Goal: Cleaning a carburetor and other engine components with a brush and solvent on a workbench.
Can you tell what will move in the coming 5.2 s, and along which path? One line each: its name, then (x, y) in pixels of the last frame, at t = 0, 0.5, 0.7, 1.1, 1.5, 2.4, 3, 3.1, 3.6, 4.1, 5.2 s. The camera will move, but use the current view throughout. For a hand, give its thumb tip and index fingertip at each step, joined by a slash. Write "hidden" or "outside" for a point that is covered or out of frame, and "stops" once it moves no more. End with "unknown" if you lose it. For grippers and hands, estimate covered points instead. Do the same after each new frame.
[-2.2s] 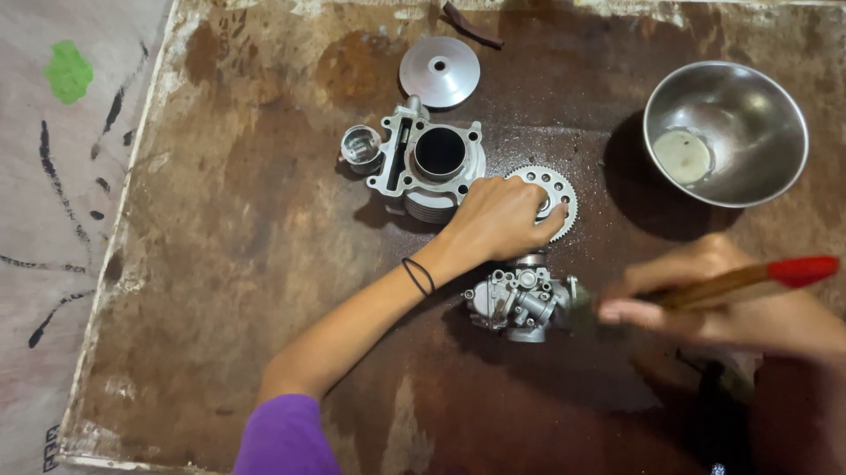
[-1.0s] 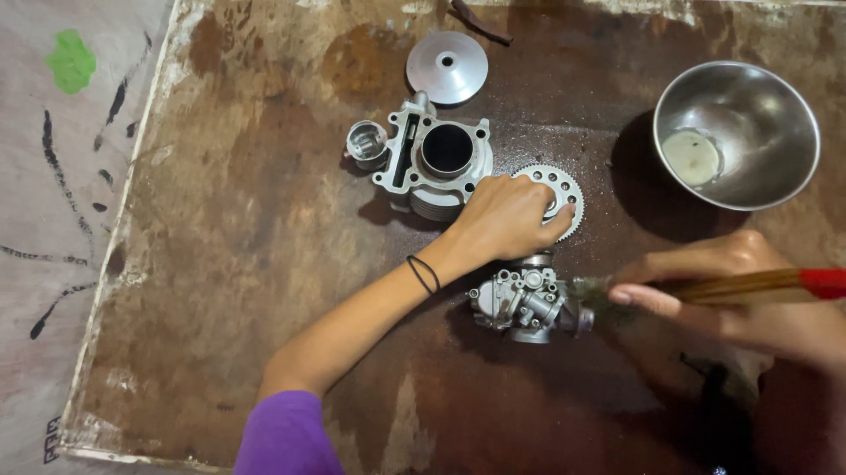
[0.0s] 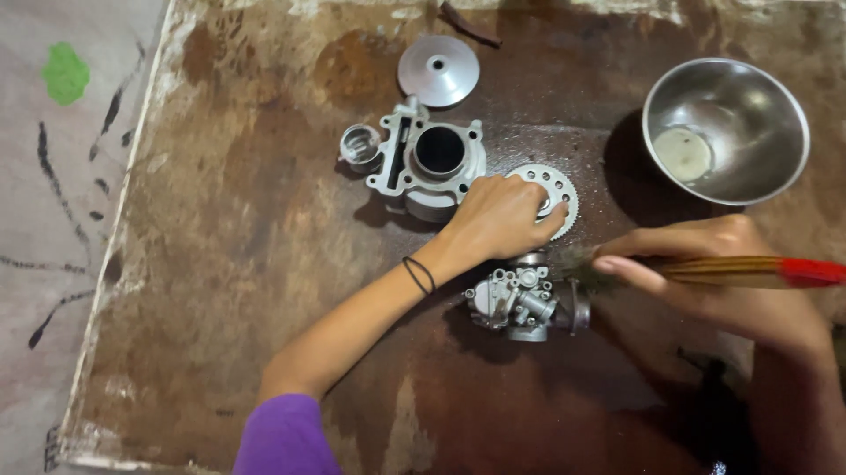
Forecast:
wooden paintbrush with red tip: (703, 270) (700, 255) (688, 234) (642, 192) (638, 207) (631, 219) (632, 221) (650, 229) (628, 235) (640, 245) (651, 241)
right hand: (609, 272)/(607, 254) (615, 257)/(606, 246) (606, 248)/(598, 246) (575, 222)/(601, 208) (580, 240)/(605, 223) (577, 247)/(596, 236) (575, 249)/(599, 235) (580, 254)/(607, 243) (575, 260)/(602, 247) (572, 259)/(603, 248) (583, 260)/(607, 253)

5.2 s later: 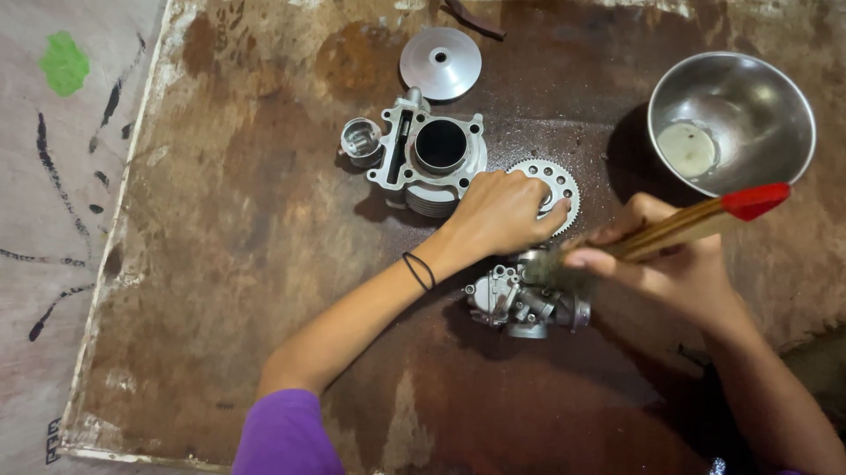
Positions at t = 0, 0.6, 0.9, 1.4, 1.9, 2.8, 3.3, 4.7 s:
wooden paintbrush with red tip: (654, 236) (659, 241) (664, 236) (661, 236) (642, 246) (630, 241) (651, 230) (627, 227)
left hand: (567, 204)/(531, 212) (568, 205)/(530, 214) (568, 206)/(531, 213) (568, 206)/(529, 214) (568, 206)/(529, 213) (570, 207)/(533, 212) (570, 205)/(531, 213) (553, 344)/(579, 330)
right hand: (584, 255)/(609, 248) (584, 257)/(611, 254) (586, 253)/(618, 250) (584, 256)/(609, 242) (576, 263)/(595, 249) (573, 258)/(599, 249) (578, 249)/(602, 234) (570, 258)/(550, 230)

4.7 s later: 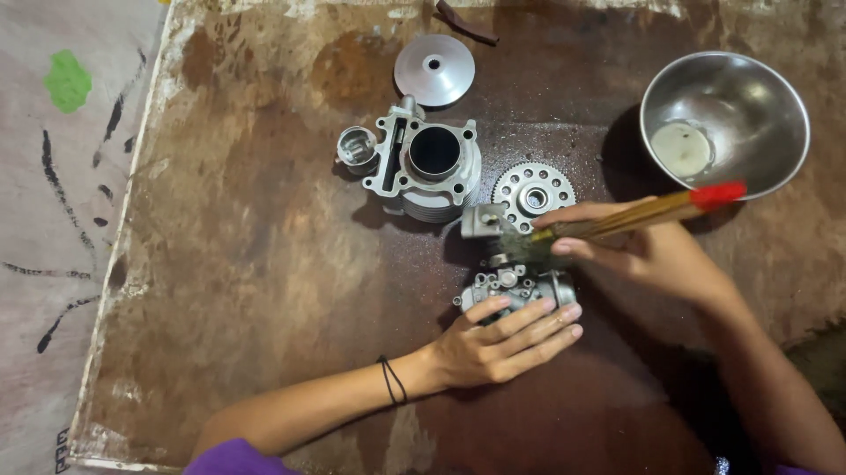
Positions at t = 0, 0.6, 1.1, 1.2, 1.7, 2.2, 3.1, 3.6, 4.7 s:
wooden paintbrush with red tip: (621, 220) (633, 230) (658, 214) (636, 227) (630, 213) (640, 221) (636, 211) (627, 215) (627, 228)
left hand: (549, 340)/(575, 325) (553, 353)/(564, 350) (533, 350)/(535, 288) (532, 349)/(533, 286) (535, 330)/(514, 286) stops
right hand: (564, 253)/(544, 226) (572, 263)/(553, 237) (583, 251)/(567, 221) (577, 253)/(559, 224) (568, 247)/(551, 219) (579, 251)/(561, 225) (576, 242)/(561, 215) (573, 251)/(558, 229) (565, 260)/(550, 232)

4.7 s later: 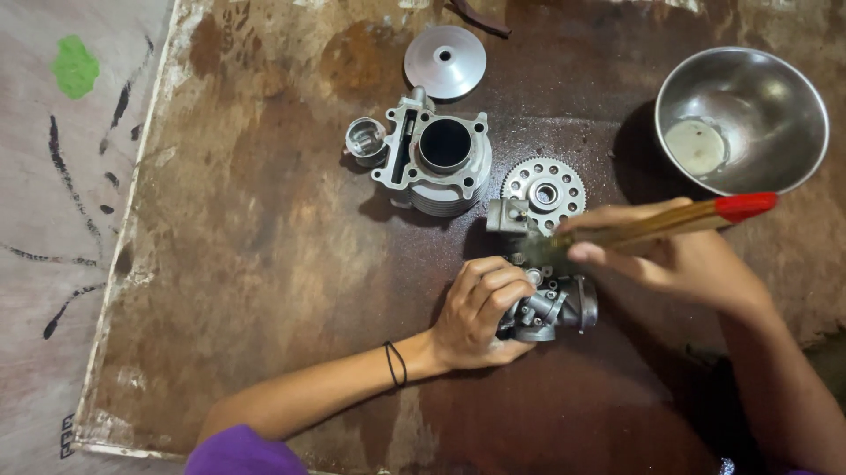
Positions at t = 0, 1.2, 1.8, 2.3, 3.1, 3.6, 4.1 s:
wooden paintbrush with red tip: (644, 227) (652, 230) (626, 239) (632, 210) (623, 198) (618, 202) (614, 197)
silver carburetor: (533, 289) (532, 291) (514, 280) stops
left hand: (546, 331)/(529, 287) (541, 334)/(525, 290) (511, 318)/(497, 265) (553, 344)/(568, 295) (571, 316)/(564, 296) stops
right hand: (578, 258)/(564, 229) (586, 255)/(569, 234) (567, 253)/(551, 225) (574, 241)/(559, 217) (564, 211)/(554, 190) (571, 220)/(559, 198) (566, 214)/(555, 192)

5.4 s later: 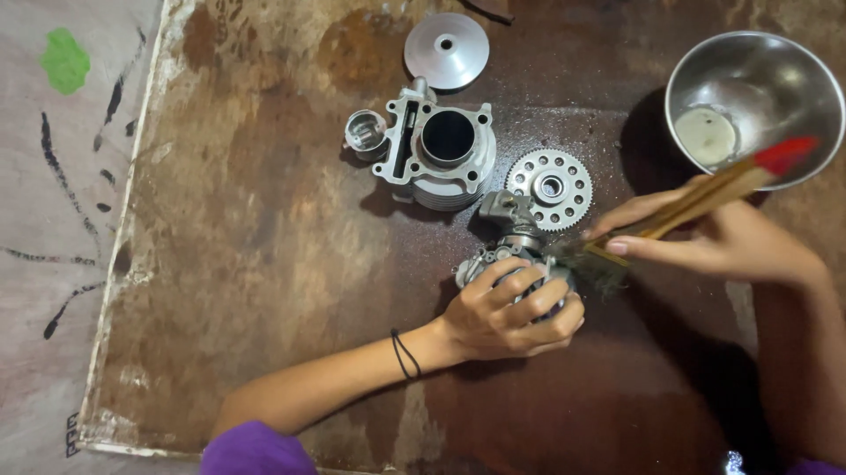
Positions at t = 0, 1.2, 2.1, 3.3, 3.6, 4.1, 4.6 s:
wooden paintbrush with red tip: (681, 211) (671, 266) (689, 269) (704, 241) (705, 245) (673, 266) (692, 273)
left hand: (575, 318)/(572, 304) (572, 320)/(570, 289) stops
right hand: (620, 258)/(596, 237) (626, 314)/(597, 288) (621, 317)/(595, 291) (615, 290)/(597, 262) (626, 292)/(603, 269) (623, 315)/(601, 290) (621, 323)/(597, 297)

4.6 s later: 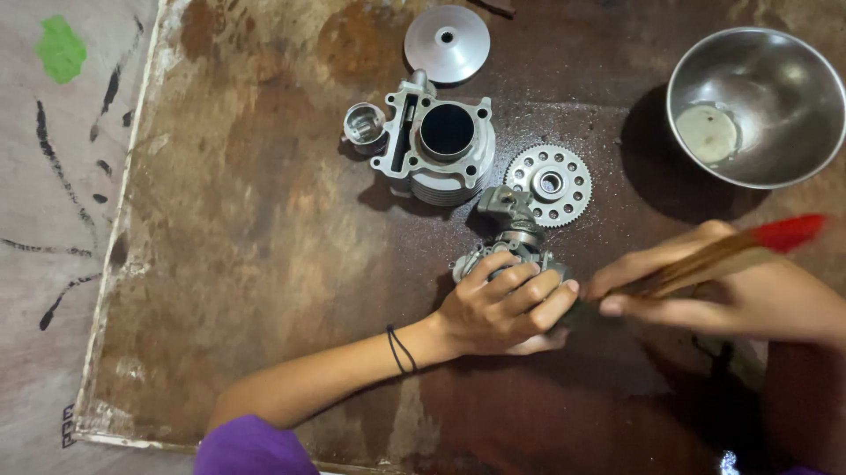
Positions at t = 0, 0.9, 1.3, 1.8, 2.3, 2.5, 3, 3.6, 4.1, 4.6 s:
wooden paintbrush with red tip: (690, 270) (698, 333) (672, 317) (683, 207) (639, 202) (640, 198) (637, 228) (796, 99) (778, 93) (718, 179)
silver carburetor: (514, 272) (511, 272) (511, 273) (508, 273) (516, 274) (518, 274) (518, 275) (551, 288) (551, 267) (537, 257)
left hand: (570, 322)/(572, 288) (560, 299)/(571, 285) (557, 299)/(570, 287) (570, 332)/(562, 305) (553, 330)/(542, 277) (550, 321)/(548, 268) (548, 319)/(555, 278) (548, 355)/(578, 313) (536, 329)/(558, 248) (531, 301)/(566, 242)
right hand: (619, 321)/(594, 295) (608, 353)/(580, 331) (597, 341)/(574, 317) (594, 249)/(578, 221) (564, 224)/(556, 200) (566, 222)/(559, 205) (570, 239)/(553, 219) (787, 87)/(786, 72) (730, 97)/(742, 80) (645, 189)/(639, 165)

